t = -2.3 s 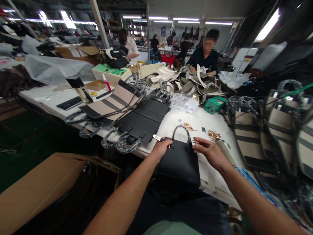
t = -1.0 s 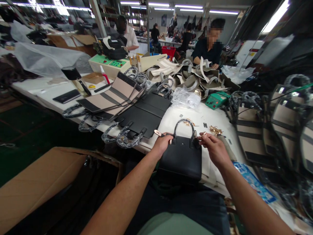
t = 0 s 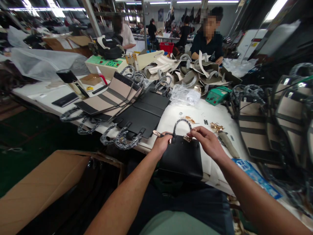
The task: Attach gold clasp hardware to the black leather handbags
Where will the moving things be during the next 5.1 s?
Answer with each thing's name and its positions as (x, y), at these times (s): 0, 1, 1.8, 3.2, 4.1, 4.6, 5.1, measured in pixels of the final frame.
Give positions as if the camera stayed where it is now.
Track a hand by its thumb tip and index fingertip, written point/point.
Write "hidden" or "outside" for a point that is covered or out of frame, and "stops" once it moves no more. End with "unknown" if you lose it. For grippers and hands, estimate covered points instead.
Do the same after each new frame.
small gold clasp fitting: (197, 140) (199, 144) (198, 144) (200, 145) (195, 144) hidden hidden
right hand: (191, 133)/(189, 135) (199, 145)/(199, 145) (198, 147)/(196, 144) (199, 147)/(199, 145) (195, 147)/(194, 146) (193, 146)/(192, 144) (194, 149)/(194, 144)

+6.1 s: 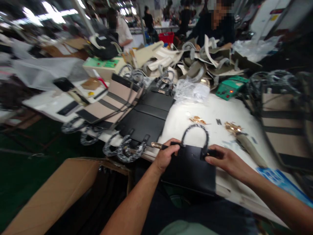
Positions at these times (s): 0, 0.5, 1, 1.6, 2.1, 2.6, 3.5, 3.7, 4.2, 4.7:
black leather handbag: (191, 169) (185, 152) (194, 175) (196, 168) (198, 170) (195, 173) (195, 171) (198, 170) (200, 174) (198, 171)
gold clasp piece: hidden hidden hidden (234, 124) (211, 127) (186, 143) (186, 141) (191, 140) stops
left hand: (182, 147)/(183, 145) (184, 153)/(184, 150) (185, 156)/(185, 152) (184, 144)/(185, 142) (183, 141)/(184, 135) (187, 146)/(186, 140) (189, 145)/(188, 138) (188, 142)/(186, 137) stops
right hand: (211, 161)/(210, 159) (167, 150)/(165, 140) (202, 156)/(201, 153) (234, 127)/(233, 125) (214, 130)/(208, 129) (187, 140)/(187, 144) (190, 141)/(190, 142) (191, 139)/(191, 139) (192, 143)/(192, 143) (192, 142)/(191, 142)

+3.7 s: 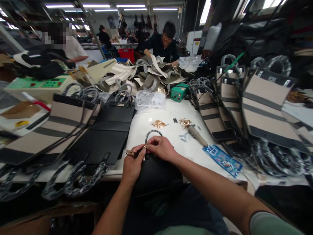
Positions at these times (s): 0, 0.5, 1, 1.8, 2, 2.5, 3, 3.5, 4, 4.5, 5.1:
gold clasp piece: (145, 147) (144, 148) (144, 148) (142, 152) (142, 153) (141, 150) hidden hidden hidden hidden hidden
left hand: (144, 149)/(144, 146) (143, 149)/(144, 146) (143, 148)/(143, 146) (142, 154)/(144, 149) (142, 154)/(144, 151) (141, 153)/(142, 149) (136, 152)/(140, 147) (143, 152)/(142, 148) (142, 152)/(145, 153) (140, 153)/(143, 149) (142, 152)/(146, 153)
right hand: (145, 146)/(146, 146) (144, 150)/(146, 150) (144, 149)/(146, 149) (143, 151)/(144, 151) (142, 150)/(145, 153) (142, 152)/(142, 148) (148, 152)/(151, 153) (161, 156)/(160, 157) (159, 155)/(157, 155) (156, 158)/(158, 159) (158, 158)/(155, 156)

